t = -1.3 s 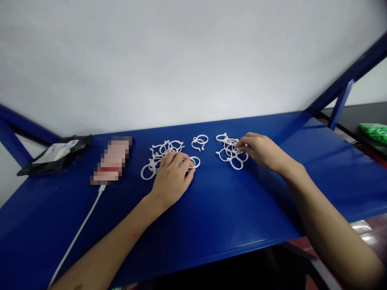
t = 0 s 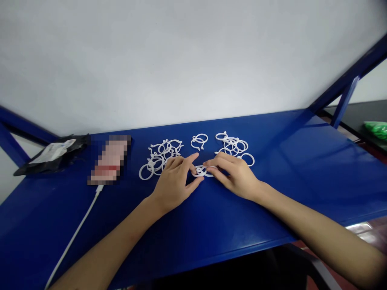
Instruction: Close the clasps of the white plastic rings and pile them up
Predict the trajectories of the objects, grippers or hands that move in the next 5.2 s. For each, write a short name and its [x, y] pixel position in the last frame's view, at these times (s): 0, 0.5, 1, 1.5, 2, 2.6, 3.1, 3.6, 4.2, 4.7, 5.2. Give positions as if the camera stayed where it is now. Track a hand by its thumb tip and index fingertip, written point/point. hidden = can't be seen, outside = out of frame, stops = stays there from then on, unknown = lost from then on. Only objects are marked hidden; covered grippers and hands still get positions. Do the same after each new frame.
white plastic ring: [204, 171] [212, 175] [206, 168] [208, 183] [222, 151] [222, 146] stops
white plastic ring: [198, 172] [194, 171] [189, 169] [189, 169] [189, 169] [189, 169] [188, 168] [196, 169] [206, 183] [217, 176] [247, 146]
left hand: [200, 175]/[200, 155] [201, 176]/[207, 172] [194, 167]/[199, 168] [202, 173]/[199, 176] [197, 167]/[197, 166] [197, 171]/[196, 165] [195, 170]/[192, 160] [199, 173]/[194, 152] [202, 172]/[199, 172] [208, 174]/[202, 170] [197, 153]/[199, 151]
right hand: [211, 169]/[205, 167] [209, 164]/[207, 169] [212, 169]/[205, 163] [208, 175]/[203, 175] [222, 147]/[219, 147] [229, 138]/[226, 137] [214, 153]/[211, 149] [203, 174]/[201, 166] [205, 176]/[202, 177] [213, 168]/[207, 171] [245, 143]/[239, 145]

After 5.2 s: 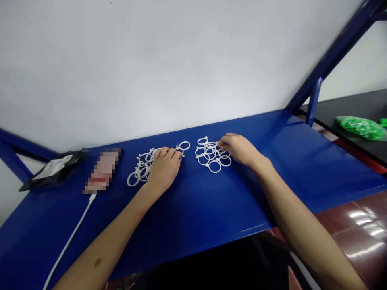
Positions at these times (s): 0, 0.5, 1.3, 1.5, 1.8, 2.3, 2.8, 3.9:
white plastic ring: [178, 151] [172, 167] [187, 179] [183, 177] [184, 180] [185, 189] [204, 142] [191, 143]
white plastic ring: [184, 146] [184, 146] [184, 146] [184, 146] [184, 146] [184, 146] [176, 162] [189, 178]
left hand: [180, 159]/[183, 156] [173, 170]/[174, 167] [180, 173]/[179, 175] [179, 170]/[176, 174] [180, 173]/[175, 173] [182, 176]/[179, 180] [174, 168]/[177, 166] [178, 172]/[180, 167]
right hand: [223, 146]/[219, 148] [199, 154]/[197, 152] [186, 170]/[180, 174] [184, 172]/[180, 167] [184, 173]/[182, 172] [184, 181]/[181, 184] [204, 137]/[203, 139] [188, 172]/[186, 173]

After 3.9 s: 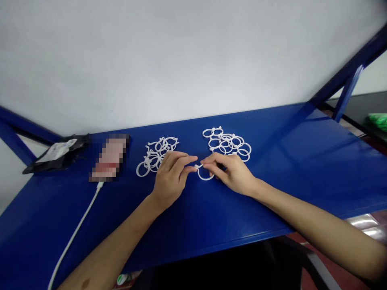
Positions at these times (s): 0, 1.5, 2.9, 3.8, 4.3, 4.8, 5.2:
white plastic ring: [206, 172] [243, 139] hidden hidden hidden hidden hidden
white plastic ring: hidden hidden [190, 176] [198, 169] [204, 159] [211, 162] [209, 164]
white plastic ring: hidden hidden [184, 163] [192, 173] [190, 174] stops
left hand: [195, 164]/[197, 159] [180, 160]/[172, 148] [179, 152]/[178, 157] [190, 162]/[190, 162] [187, 163]/[188, 165] [198, 172]/[202, 165] [196, 169]/[197, 168]
right hand: [205, 165]/[203, 166] [244, 132]/[242, 135] [196, 184]/[197, 169] [204, 173]/[208, 175] [203, 171]/[208, 170] [201, 170]/[207, 169] [200, 170]/[201, 167]

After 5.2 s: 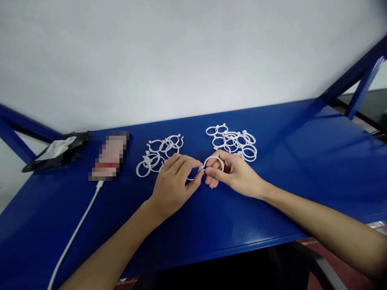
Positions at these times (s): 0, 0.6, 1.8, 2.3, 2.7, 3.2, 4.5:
white plastic ring: [213, 165] [206, 180] [246, 133] stops
white plastic ring: [192, 172] hidden [194, 172] [199, 170] [205, 171] [207, 178] [215, 168]
left hand: [200, 170]/[201, 168] [204, 169]/[196, 170] [192, 166]/[196, 163] [193, 163]/[193, 167] [198, 165]/[194, 173] [202, 166]/[199, 171] [198, 163]/[195, 155]
right hand: [204, 170]/[205, 167] [210, 175]/[204, 173] [245, 127]/[244, 129] [248, 118]/[243, 123] [208, 168]/[207, 167] [208, 173]/[203, 167] [216, 160]/[211, 159]

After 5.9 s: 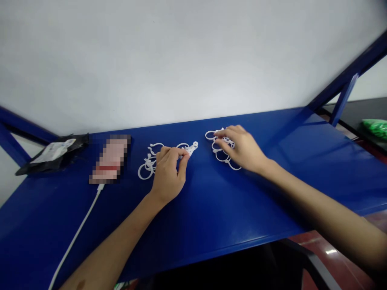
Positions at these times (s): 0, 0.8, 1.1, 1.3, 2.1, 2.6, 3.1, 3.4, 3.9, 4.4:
white plastic ring: [190, 151] [196, 171] [201, 165] [198, 162] [196, 170] [192, 172] [191, 177] [198, 183] stops
white plastic ring: hidden [201, 165] [204, 162] [201, 159] [203, 158] [204, 164] [204, 168] [205, 167] [209, 169] [211, 173]
left hand: [186, 155]/[187, 157] [195, 169]/[194, 163] [193, 166]/[188, 159] [187, 162]/[183, 158] [199, 175]/[197, 176] [188, 170]/[201, 151] [195, 169]/[200, 161] [194, 168]/[199, 162] [200, 169]/[198, 171] [199, 169]/[203, 157]
right hand: [217, 140]/[213, 137] [203, 172]/[198, 171] [207, 164]/[204, 163] [207, 166]/[200, 166] [205, 168]/[207, 165] [201, 175]/[203, 174] [200, 176]/[201, 173] [204, 165]/[204, 163] [206, 163]/[202, 162] [206, 160]/[207, 162]

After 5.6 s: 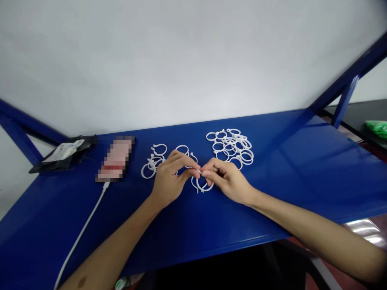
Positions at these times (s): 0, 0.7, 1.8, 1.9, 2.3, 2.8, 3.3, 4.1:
white plastic ring: [205, 182] [244, 135] [234, 132] stops
white plastic ring: [190, 161] [190, 161] [204, 171] [204, 172] [204, 176] [207, 171] [206, 179] [206, 175]
left hand: [201, 167]/[199, 170] [191, 168]/[193, 166] [196, 166]/[199, 154] [199, 166]/[204, 155] [205, 168]/[201, 171] [201, 165]/[197, 168] [204, 170]/[198, 173] [201, 167]/[198, 164]
right hand: [203, 171]/[202, 176] [241, 130]/[239, 130] [207, 165]/[206, 165] [206, 166]/[206, 168] [206, 167]/[204, 168] [211, 167]/[206, 163] [206, 171]/[205, 174] [208, 169]/[205, 172]

